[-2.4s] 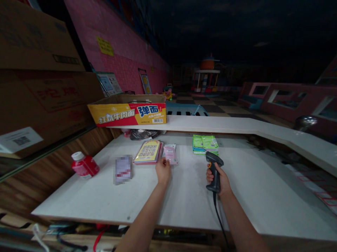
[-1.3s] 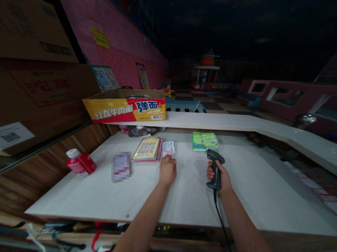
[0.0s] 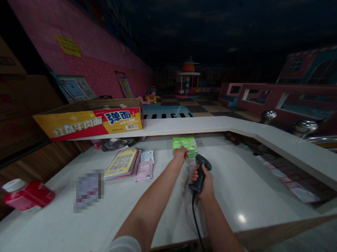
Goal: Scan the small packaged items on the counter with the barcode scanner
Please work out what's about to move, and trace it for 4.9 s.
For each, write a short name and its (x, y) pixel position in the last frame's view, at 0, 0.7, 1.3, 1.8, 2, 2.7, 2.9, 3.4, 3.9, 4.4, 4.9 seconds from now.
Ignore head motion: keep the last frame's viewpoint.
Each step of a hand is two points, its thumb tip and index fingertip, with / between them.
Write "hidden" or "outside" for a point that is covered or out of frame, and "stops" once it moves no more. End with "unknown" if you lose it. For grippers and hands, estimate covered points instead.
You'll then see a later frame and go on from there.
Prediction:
black barcode scanner: (201, 172) (195, 175) (192, 190) (193, 178) (195, 176) (196, 176) (196, 176) (196, 176) (196, 176) (196, 176) (199, 173)
green sachet: (178, 143) (168, 159) (166, 159) (166, 159) (166, 160) (145, 169) (141, 172) (145, 168) (146, 169) stops
left hand: (189, 148)/(185, 148) (163, 168)/(165, 166) (161, 168)/(164, 170) (162, 168)/(164, 167) (162, 168)/(164, 167) (141, 174)/(140, 175) (139, 181)/(135, 175) (151, 182)/(154, 176) (152, 182)/(156, 174) (153, 179)/(157, 173) (176, 154)/(177, 152)
right hand: (201, 164)/(198, 167) (191, 167)/(190, 171) (182, 185)/(188, 189) (188, 169)/(187, 173) (193, 167)/(190, 171) (194, 168)/(191, 172) (194, 169)/(191, 172) (194, 169)/(192, 172) (195, 169)/(192, 172) (195, 168)/(192, 171) (198, 165)/(195, 168)

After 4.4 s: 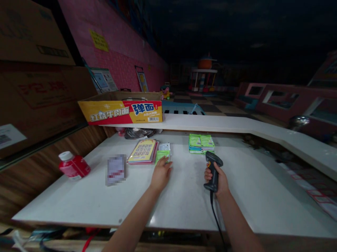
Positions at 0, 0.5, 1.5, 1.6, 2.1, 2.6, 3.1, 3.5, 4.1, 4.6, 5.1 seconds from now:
black barcode scanner: (214, 170) (216, 168) (219, 168) (219, 168) (213, 169) (210, 180) (211, 174) (212, 171) stops
green sachet: (207, 141) (207, 141) (208, 138) (204, 136) (183, 150) (182, 151) (184, 152) (184, 153) (164, 149) stops
left hand: (170, 168)/(174, 163) (192, 148)/(194, 146) (204, 140)/(204, 141) (204, 137)/(202, 140) (180, 157)/(177, 153) (179, 157)/(179, 155) (180, 158)/(180, 156) (180, 158)/(180, 156) (158, 149)/(162, 149) (174, 162)/(174, 155) (172, 161)/(168, 153)
right hand: (213, 162)/(209, 165) (217, 161)/(212, 163) (220, 159)/(216, 162) (220, 160)/(216, 163) (211, 161)/(207, 164) (202, 173)/(203, 178) (206, 165)/(204, 170) (211, 162)/(208, 166) stops

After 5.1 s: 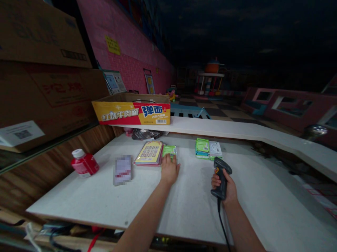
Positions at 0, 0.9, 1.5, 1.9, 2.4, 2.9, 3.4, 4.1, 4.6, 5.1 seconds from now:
black barcode scanner: (222, 176) (221, 175) (221, 174) (221, 176) (217, 183) (221, 189) (224, 175) stops
green sachet: (203, 145) (203, 145) (197, 151) (193, 156) (193, 155) (193, 156) (194, 157) (168, 158) stops
left hand: (178, 164)/(175, 155) (189, 154)/(190, 153) unknown
right hand: (221, 170)/(217, 171) (221, 167)/(216, 170) (222, 166)/(217, 168) (221, 167)/(216, 170) (211, 173)/(209, 178) (214, 176)/(213, 183) (224, 168)/(218, 170) stops

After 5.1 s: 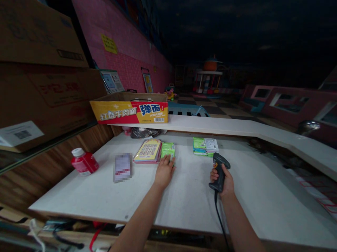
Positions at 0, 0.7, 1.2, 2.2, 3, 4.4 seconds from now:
black barcode scanner: (221, 172) (219, 169) (219, 169) (214, 180) (218, 172) (218, 172)
green sachet: (199, 143) (199, 143) (195, 145) (187, 150) (189, 152) (167, 147)
left hand: (174, 167)/(175, 159) (194, 145)/(191, 144) unknown
right hand: (221, 165)/(216, 166) (220, 161)/(215, 163) (220, 161)/(215, 164) (207, 172)/(208, 176) (217, 165)/(212, 168) (217, 165)/(213, 168)

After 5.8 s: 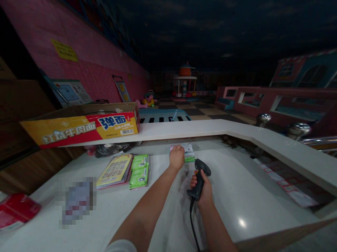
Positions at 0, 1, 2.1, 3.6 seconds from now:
black barcode scanner: (200, 178) (196, 180) (192, 202) (200, 180)
white sachet: (185, 148) (168, 174) (169, 177) (137, 173)
left hand: (183, 151)/(184, 152) (165, 173)/(161, 172) (164, 175)/(161, 171) (140, 181)/(139, 176)
right hand: (200, 169)/(196, 172) (193, 171)/(192, 176) (182, 194)/(186, 199) (199, 174)/(197, 175)

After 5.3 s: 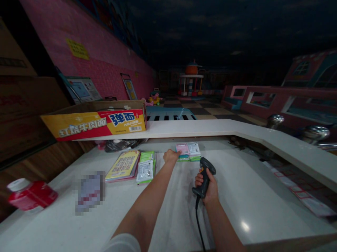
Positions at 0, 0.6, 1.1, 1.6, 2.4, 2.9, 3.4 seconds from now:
black barcode scanner: (205, 176) (205, 177) (200, 182) (198, 196) (201, 180) stops
pink sachet: (182, 149) (173, 155) (170, 163) (169, 163) (174, 163) (144, 158) (143, 162)
left hand: (181, 152)/(175, 154) (174, 157)/(172, 158) (168, 167)/(169, 168) (166, 168)/(168, 170) (170, 168)/(172, 168) (141, 160)/(142, 160) (153, 170)/(154, 167)
right hand: (206, 168)/(202, 171) (205, 169)/(202, 171) (196, 172)/(194, 177) (187, 189)/(192, 192) (200, 173)/(197, 175) stops

